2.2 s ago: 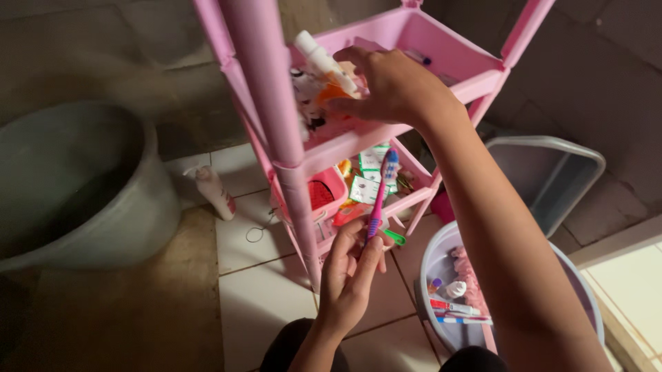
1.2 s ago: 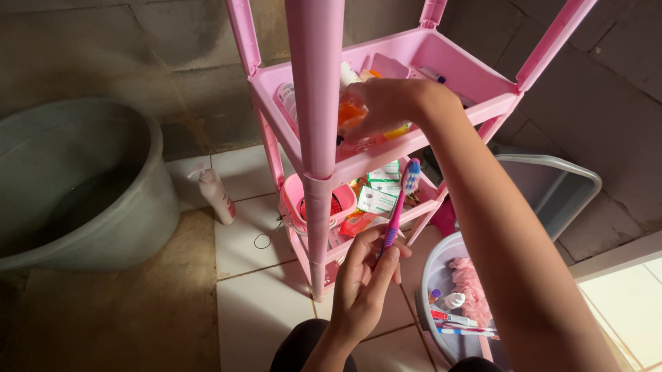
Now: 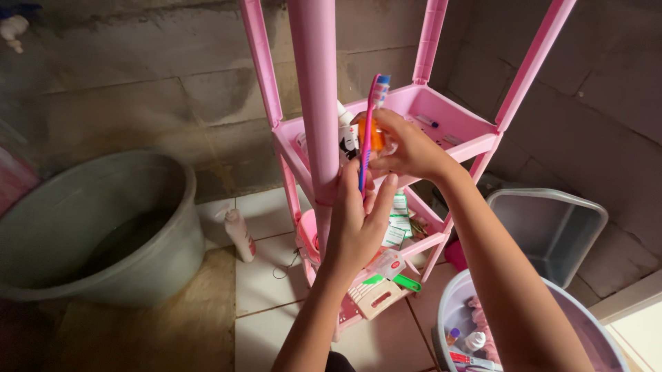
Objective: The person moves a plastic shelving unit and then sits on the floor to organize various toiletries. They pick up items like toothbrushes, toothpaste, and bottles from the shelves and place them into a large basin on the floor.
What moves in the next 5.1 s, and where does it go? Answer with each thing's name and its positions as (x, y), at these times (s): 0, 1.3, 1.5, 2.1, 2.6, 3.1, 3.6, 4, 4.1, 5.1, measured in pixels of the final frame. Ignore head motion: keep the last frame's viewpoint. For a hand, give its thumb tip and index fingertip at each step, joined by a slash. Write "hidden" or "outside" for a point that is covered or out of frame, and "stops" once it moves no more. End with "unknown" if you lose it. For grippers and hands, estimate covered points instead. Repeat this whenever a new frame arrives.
pink and purple toothbrush: (368, 134) (414, 230) (412, 242) (412, 243) (405, 229) (408, 275) (434, 327) (449, 319) (452, 327) (454, 269)
orange soap bar in plastic wrap: (372, 134) (565, 247) (546, 263) (532, 250) (488, 199) (545, 288) outside outside outside (533, 265)
white and orange soap box: (350, 143) (485, 255) (483, 261) (480, 246) (448, 231) (518, 291) outside (525, 370) (547, 366) outside
left hand: (394, 181)/(377, 161) (440, 250)/(437, 249) (434, 257)/(434, 258) (443, 260)/(436, 266) (467, 274)/(420, 227) (438, 311)/(424, 286) (460, 361)/(452, 340) (474, 358)/(466, 342) (477, 363)/(469, 348) (470, 306)/(458, 289)
right hand: (368, 167)/(360, 123) (532, 263)/(551, 230) (518, 285)/(538, 247) (503, 262)/(517, 234) (473, 235)/(472, 187) (522, 292)/(549, 277) outside outside outside/(562, 371) (503, 259)/(514, 244)

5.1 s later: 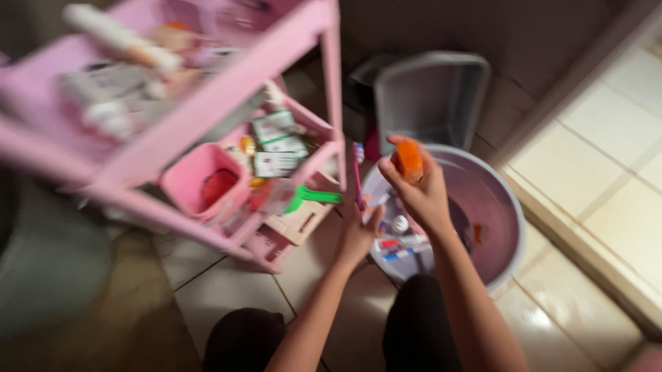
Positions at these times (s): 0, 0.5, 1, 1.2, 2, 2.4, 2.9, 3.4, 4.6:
pink and purple toothbrush: (358, 181) (337, 193) (314, 206) (306, 197) (257, 185) (301, 157) (309, 162) (312, 168) (304, 168)
orange soap bar in plastic wrap: (409, 159) (121, 76) (142, 72) (140, 50) (374, 158) (358, 134) (376, 146) (387, 173) (372, 152)
white and orange soap box: (122, 82) (122, 82) (131, 92) (120, 75) (317, 223) (320, 186) (331, 184) (334, 189) (331, 184)
left hand: (379, 210)/(368, 198) (347, 219)/(328, 194) (340, 220)/(325, 212) (336, 218)/(324, 209) (271, 205)/(296, 185) (353, 207)/(318, 166) (350, 202)/(314, 175) (350, 205)/(315, 184) (352, 203)/(312, 187)
right hand: (380, 164)/(389, 143) (130, 95)/(130, 68) (143, 96)/(147, 66) (136, 71)/(137, 37) (364, 192)/(344, 149) (356, 157)/(349, 110) (378, 168)/(367, 120) (375, 196)/(363, 147) (373, 182)/(381, 130)

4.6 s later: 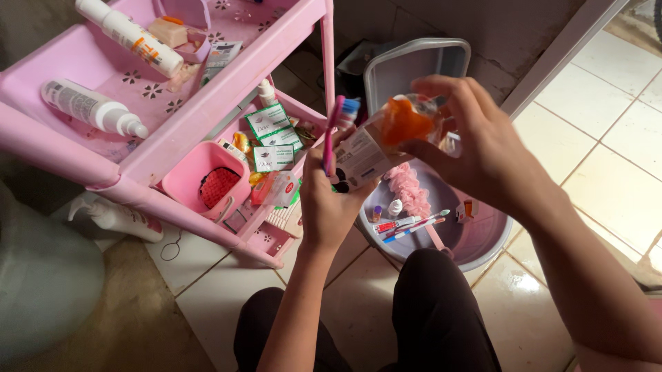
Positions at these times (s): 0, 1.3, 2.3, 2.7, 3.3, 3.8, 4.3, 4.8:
pink and purple toothbrush: (330, 143) (387, 175) (405, 183) (388, 163) (319, 152) (313, 150) (311, 164) (333, 187)
orange soap bar in plastic wrap: (405, 121) (444, 169) hidden hidden hidden hidden hidden hidden
white and orange soap box: (367, 153) (426, 176) (454, 229) stops
purple soap case with soap: (181, 28) (181, 28) (181, 28) (181, 28) (181, 28) (199, 17) (283, 64) (420, 187)
left hand: (378, 175)/(340, 161) (416, 216)/(389, 172) (430, 215)/(417, 198) (417, 191)/(402, 170) (347, 179)/(335, 168) (344, 186)/(329, 166) (342, 196)/(330, 185) (357, 210)/(345, 199)
right hand: (406, 151)/(414, 98) (436, 184)/(452, 142) (444, 233)/(454, 221) (437, 175)/(456, 158) (187, 29)/(172, 3) (225, 15)/outside (337, 41)/(336, 42) (435, 193)/(427, 182)

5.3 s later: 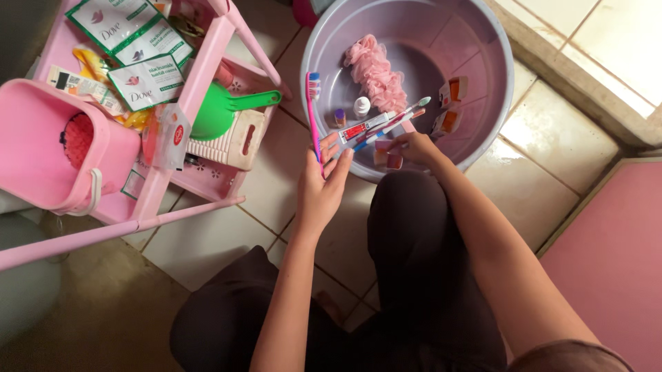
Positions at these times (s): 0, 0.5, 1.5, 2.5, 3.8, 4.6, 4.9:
pink and purple toothbrush: (313, 124) (316, 124) (269, 133) (196, 87) (280, 163) (304, 151) (308, 147)
white bottle with orange label: hidden hidden outside hidden (416, 131) (424, 137) (422, 133)
white spray bottle with gray print: hidden hidden hidden hidden (328, 151) (360, 156) (365, 154)
left hand: (347, 154)/(334, 136) (350, 156)/(337, 135) (302, 143)/(281, 116) (251, 118)/(237, 91) (332, 182)/(304, 178) (365, 186)/(330, 175) (368, 184)/(333, 172)
right hand: (395, 152)/(391, 145) (394, 151)/(391, 144) outside unknown

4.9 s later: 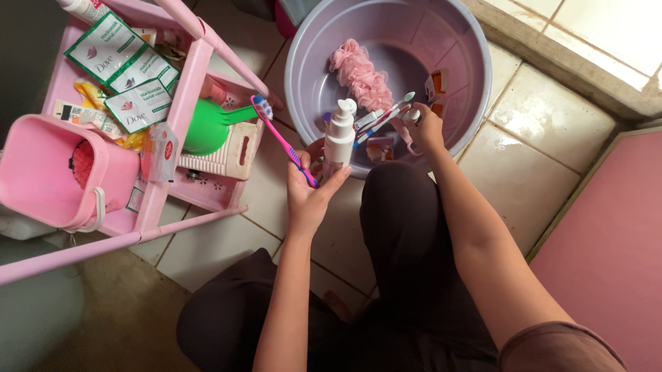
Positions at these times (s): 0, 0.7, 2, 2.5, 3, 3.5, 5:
pink and purple toothbrush: (284, 143) (277, 137) (301, 137) (288, 114) (229, 142) (170, 174) (191, 178)
white spray bottle with gray print: (338, 143) (335, 117) (423, 100) (427, 105) stops
left hand: (346, 171)/(312, 163) (330, 160)/(302, 139) (337, 156)/(333, 149) (298, 131)/(314, 118) (242, 154)/(249, 136) (180, 188)/(204, 176) (197, 196)/(219, 171)
right hand: (406, 121)/(416, 103) (335, 134)/(328, 105) (425, 103)/(434, 80) (322, 126)/(309, 112) (230, 175)/(208, 152) outside outside

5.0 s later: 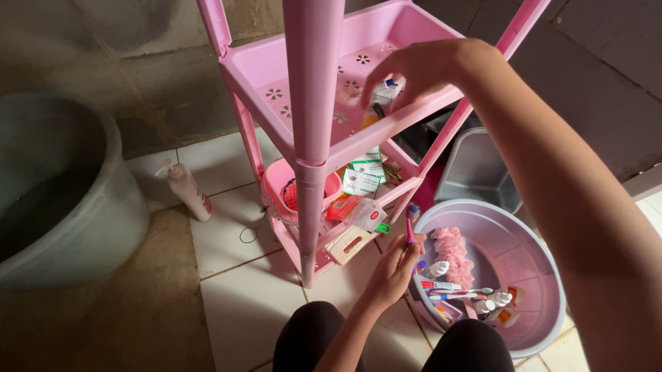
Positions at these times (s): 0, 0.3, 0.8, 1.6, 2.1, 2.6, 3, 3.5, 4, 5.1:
pink and purple toothbrush: (411, 232) (412, 231) (408, 232) (404, 247) (404, 247) (408, 240) (405, 230) (399, 209) (387, 214) (371, 245)
tube with yellow cap: (382, 101) (370, 103) (390, 51) (462, 245) (405, 274) (415, 274) (418, 264) stops
small tube with blue cap: (392, 82) (387, 83) (378, 84) (378, 84) (378, 84) (378, 84) (378, 84) (375, 89) (367, 66) (407, 247)
left hand: (416, 244)/(423, 240) (417, 245)/(425, 241) (413, 242)/(420, 243) (412, 255)/(418, 258) (412, 253)/(417, 254) (415, 248)/(418, 250) (411, 244)/(415, 243) (407, 227)/(413, 221) (399, 225)/(407, 220) (380, 255)/(383, 249)
right hand: (393, 120)/(364, 101) (376, 122)/(357, 100) (397, 65)/(385, 43) (458, 252)/(466, 239) (405, 255)/(406, 250) (412, 264)/(418, 250) (491, 165)/(488, 164) (388, 95)/(371, 81) (385, 68)/(386, 59) (416, 262)/(404, 262)

